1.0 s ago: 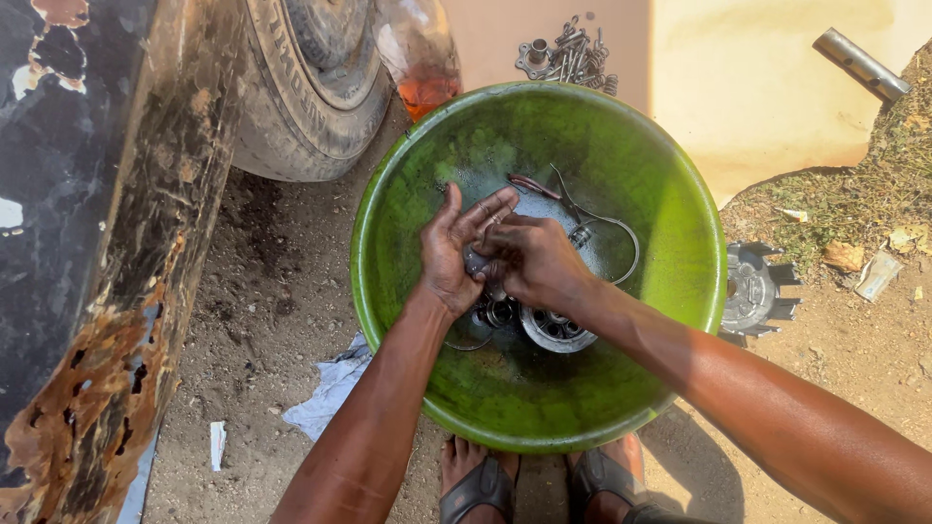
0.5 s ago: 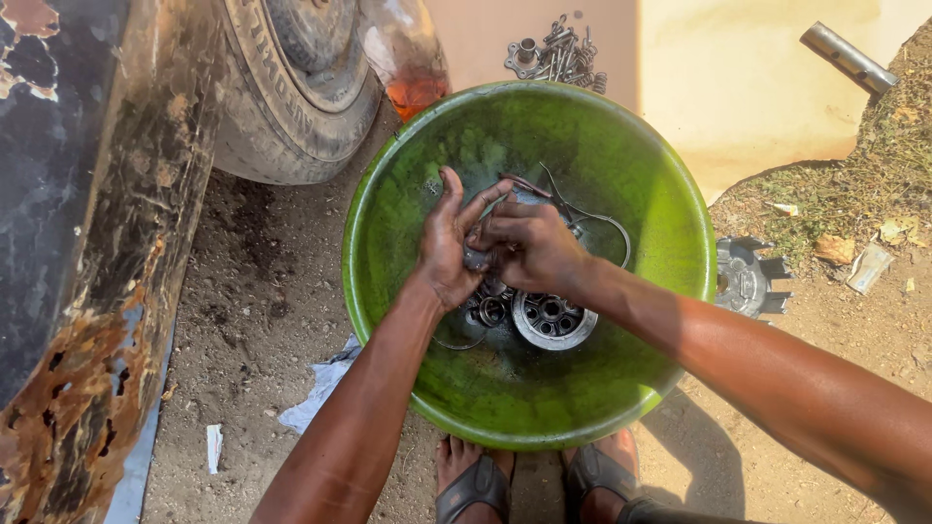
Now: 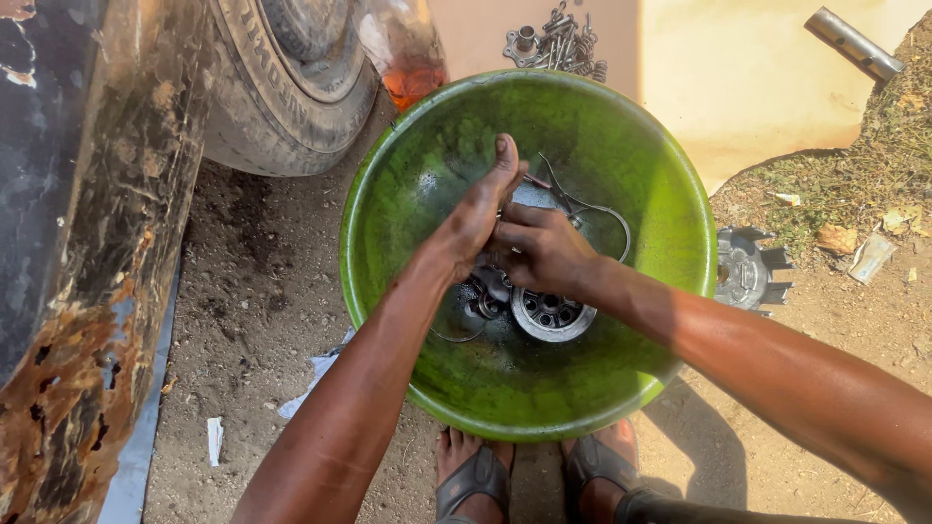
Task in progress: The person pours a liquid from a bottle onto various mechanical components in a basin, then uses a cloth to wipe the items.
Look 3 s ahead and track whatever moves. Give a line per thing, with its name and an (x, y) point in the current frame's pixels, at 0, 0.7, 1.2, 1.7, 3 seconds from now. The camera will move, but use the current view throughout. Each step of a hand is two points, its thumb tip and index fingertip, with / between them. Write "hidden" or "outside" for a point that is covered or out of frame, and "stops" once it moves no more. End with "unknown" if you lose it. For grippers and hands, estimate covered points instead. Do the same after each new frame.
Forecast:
small grey cloth: (491, 278) (491, 258) (493, 271) (491, 275) hidden
left hand: (500, 139)/(524, 168) (441, 151)/(511, 161) (438, 153)/(510, 171) (446, 163)/(512, 169) (451, 177)/(500, 182)
right hand: (507, 258)/(487, 244) (477, 223)/(477, 204) (482, 246)/(480, 225) (491, 219)/(493, 207) (499, 221)/(486, 193)

